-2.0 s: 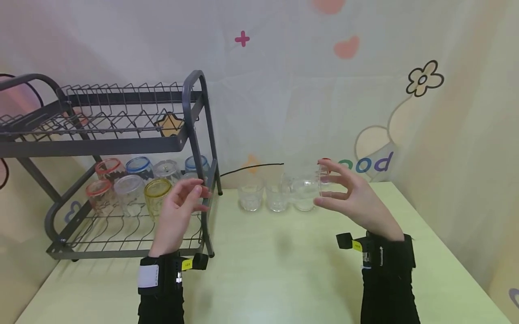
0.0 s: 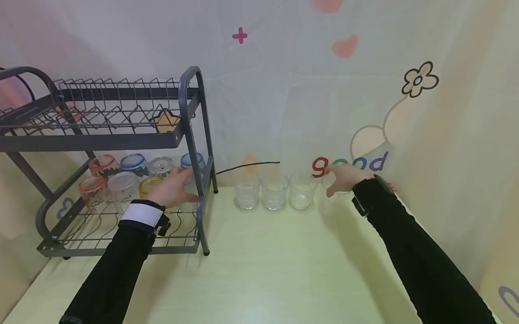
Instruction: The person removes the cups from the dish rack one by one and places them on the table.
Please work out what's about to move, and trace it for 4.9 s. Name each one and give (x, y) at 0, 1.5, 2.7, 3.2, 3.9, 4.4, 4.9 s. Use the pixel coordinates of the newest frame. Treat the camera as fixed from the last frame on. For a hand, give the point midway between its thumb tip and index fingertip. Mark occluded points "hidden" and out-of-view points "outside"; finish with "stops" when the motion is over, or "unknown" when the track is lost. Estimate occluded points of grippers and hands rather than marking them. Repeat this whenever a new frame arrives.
frosted textured glass cup: (189, 189) (188, 191) (179, 190) (172, 193) (214, 200) (235, 187) (242, 188)
left hand: (205, 181) (203, 183) (193, 178) (180, 181) (210, 186) (226, 176) (236, 182)
right hand: (324, 183) (319, 183) (307, 166) (297, 176) (284, 184) (264, 186) (264, 185)

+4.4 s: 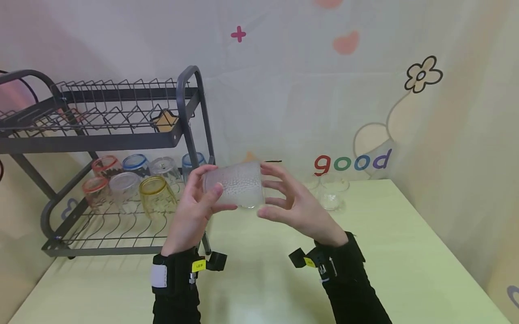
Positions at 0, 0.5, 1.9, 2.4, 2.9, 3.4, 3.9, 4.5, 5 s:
frosted textured glass cup: (234, 186) (241, 188) (271, 188) (278, 188) (273, 192) (263, 200) (256, 196) (248, 202) (246, 206)
left hand: (226, 175) (236, 181) (185, 182) (182, 183) (180, 182) (175, 182) (177, 179) (177, 182) (177, 184)
right hand: (264, 185) (264, 184) (280, 181) (282, 183) (275, 187) (266, 194) (256, 190) (248, 195) (244, 196)

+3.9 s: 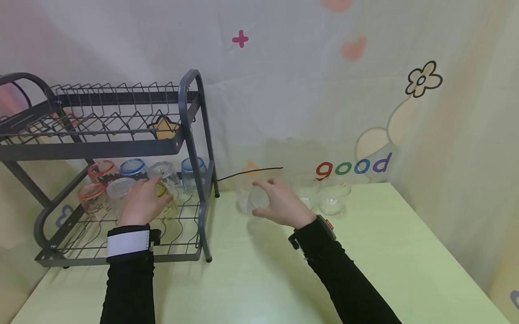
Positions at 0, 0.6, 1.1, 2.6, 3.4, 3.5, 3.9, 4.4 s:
frosted textured glass cup: (259, 202) (251, 208) (248, 211) stops
yellow glass cup: (165, 200) (165, 199) (165, 199) (158, 208) (157, 209) (163, 210) (197, 214) (218, 202)
left hand: (177, 184) (177, 188) (177, 189) (162, 188) (158, 188) (162, 189) (194, 191) (216, 186)
right hand: (258, 195) (249, 200) (245, 201) (258, 191) (246, 198) (246, 199) (241, 205) (241, 199)

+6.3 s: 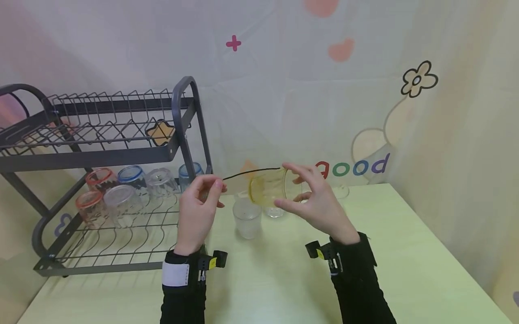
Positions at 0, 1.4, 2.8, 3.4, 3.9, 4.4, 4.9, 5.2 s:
yellow glass cup: (271, 188) (282, 211) (273, 219) stops
clear faceted glass cup: (124, 205) (124, 204) (130, 200) (127, 199) (124, 200) (126, 208) (144, 212) (153, 219)
left hand: (230, 181) (146, 184) (147, 194) (143, 193) (139, 187) (136, 194) (142, 198) (153, 204)
right hand: (280, 183) (278, 208) (268, 209) (268, 205) (277, 188) (283, 188) (280, 192) (276, 197)

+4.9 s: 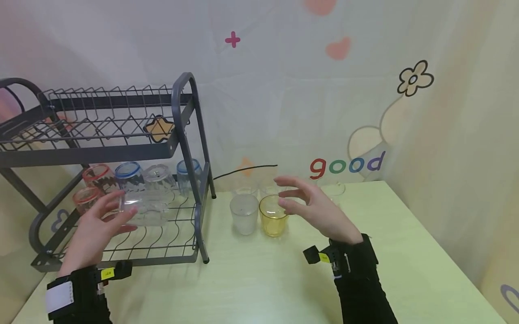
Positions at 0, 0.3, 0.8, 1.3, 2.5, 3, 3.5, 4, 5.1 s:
clear faceted glass cup: (144, 208) (154, 215) (165, 216) (170, 219) (229, 215) (238, 216) (246, 216) (278, 208) (313, 203)
left hand: (140, 194) (152, 200) (161, 203) (167, 203) (222, 203) (230, 207) (239, 211) (234, 216) (135, 199)
right hand: (279, 189) (274, 194) (267, 201) (248, 213) (247, 202) (252, 200) (257, 199) (279, 192) (308, 191)

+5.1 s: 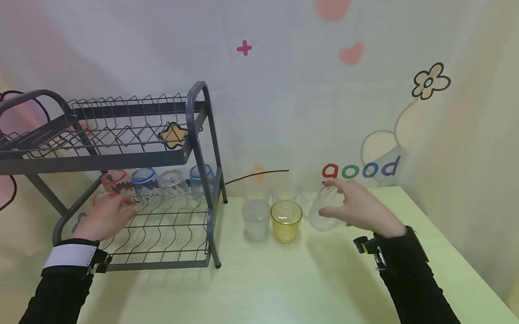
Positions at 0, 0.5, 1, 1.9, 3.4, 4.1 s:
clear faceted glass cup: (325, 209) (320, 219) (316, 222) stops
pink glass cup: (108, 208) (111, 206) (113, 205) (112, 205) (129, 206) (167, 203)
right hand: (320, 196) (314, 205) (308, 209) (306, 209) (308, 195) (286, 203)

